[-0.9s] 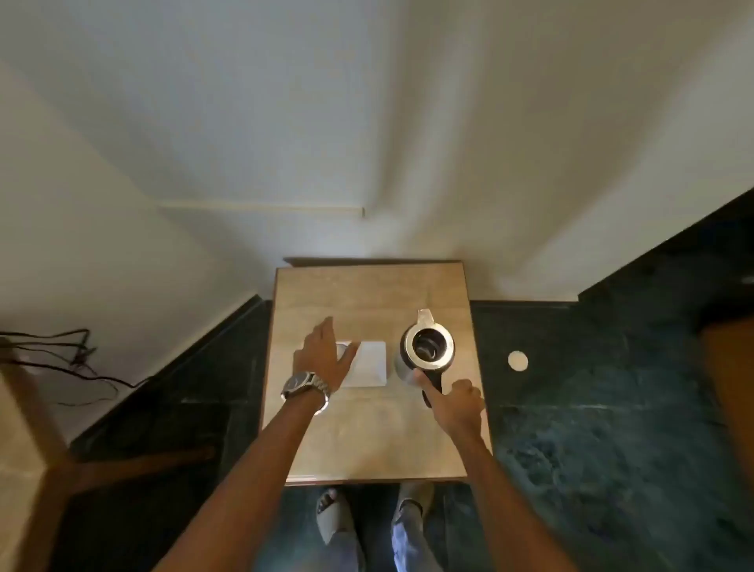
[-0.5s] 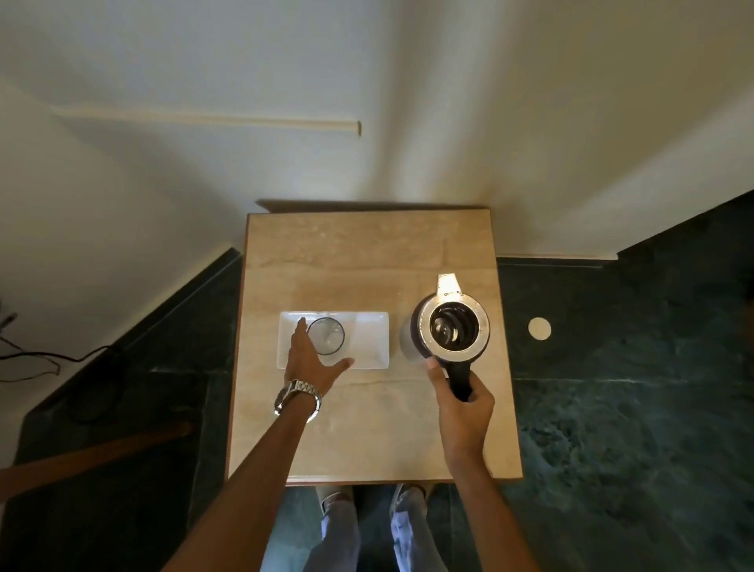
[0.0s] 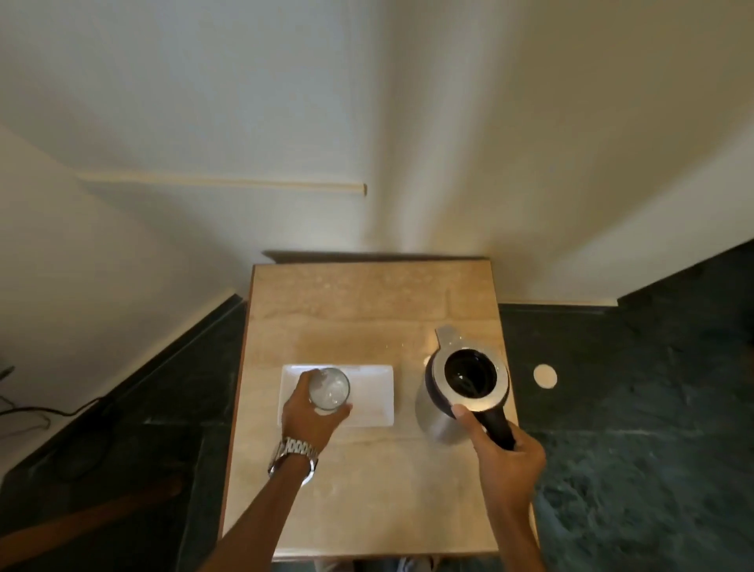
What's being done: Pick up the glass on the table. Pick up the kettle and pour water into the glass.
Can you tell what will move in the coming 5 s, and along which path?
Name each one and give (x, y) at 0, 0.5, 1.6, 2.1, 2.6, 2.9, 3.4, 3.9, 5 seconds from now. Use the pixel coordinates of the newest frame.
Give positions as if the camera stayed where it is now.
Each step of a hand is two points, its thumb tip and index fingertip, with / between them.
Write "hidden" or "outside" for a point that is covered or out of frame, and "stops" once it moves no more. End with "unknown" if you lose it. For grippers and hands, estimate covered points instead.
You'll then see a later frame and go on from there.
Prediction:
clear drinking glass: (329, 389) (328, 398) (228, 517) (244, 554) (257, 567) (258, 567) (255, 559) (265, 548) (266, 546)
steel kettle with black handle: (462, 388) (529, 477) hidden hidden outside outside hidden hidden outside
left hand: (353, 410)/(326, 380) (361, 450)/(327, 371) outside/(234, 455) outside/(248, 478) outside/(259, 490) outside/(264, 489) outside/(265, 488) outside/(270, 476) outside/(273, 476)
right hand: (457, 415)/(468, 422) (550, 563)/(605, 561) unknown

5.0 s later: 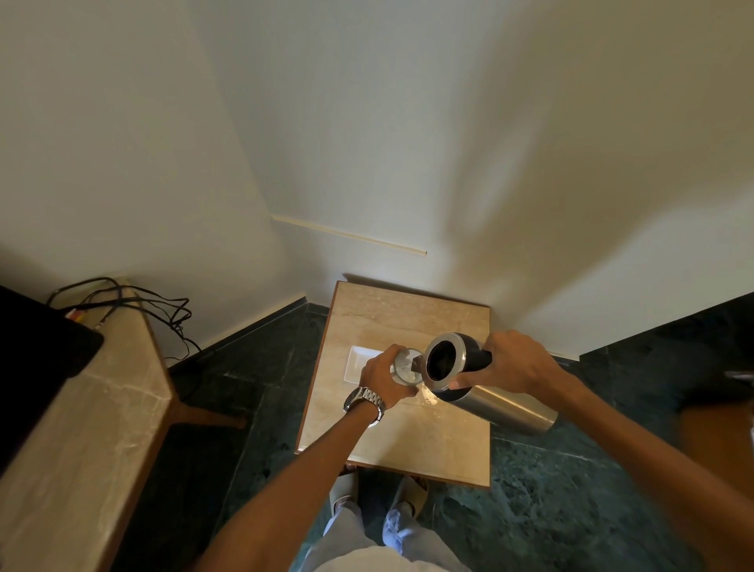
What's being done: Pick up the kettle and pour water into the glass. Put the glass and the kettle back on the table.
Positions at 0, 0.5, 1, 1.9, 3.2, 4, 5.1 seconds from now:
clear drinking glass: (406, 368) (406, 370) (407, 374) (409, 376) (416, 377) (418, 358) (378, 363)
steel kettle with black handle: (482, 383) (483, 387) (486, 393) (490, 398) (496, 399) (475, 382) (459, 357)
left hand: (424, 388)/(407, 352) (424, 390)/(408, 355) (426, 394)/(410, 358) (429, 398)/(411, 361) (433, 401)/(418, 365) (430, 380)/(416, 349) (390, 377)/(379, 358)
right hand: (449, 378)/(476, 364) (448, 379)/(475, 364) (448, 383)/(476, 366) (451, 382)/(476, 363) (452, 387)/(478, 363) (468, 383)/(488, 395) (452, 368)/(455, 383)

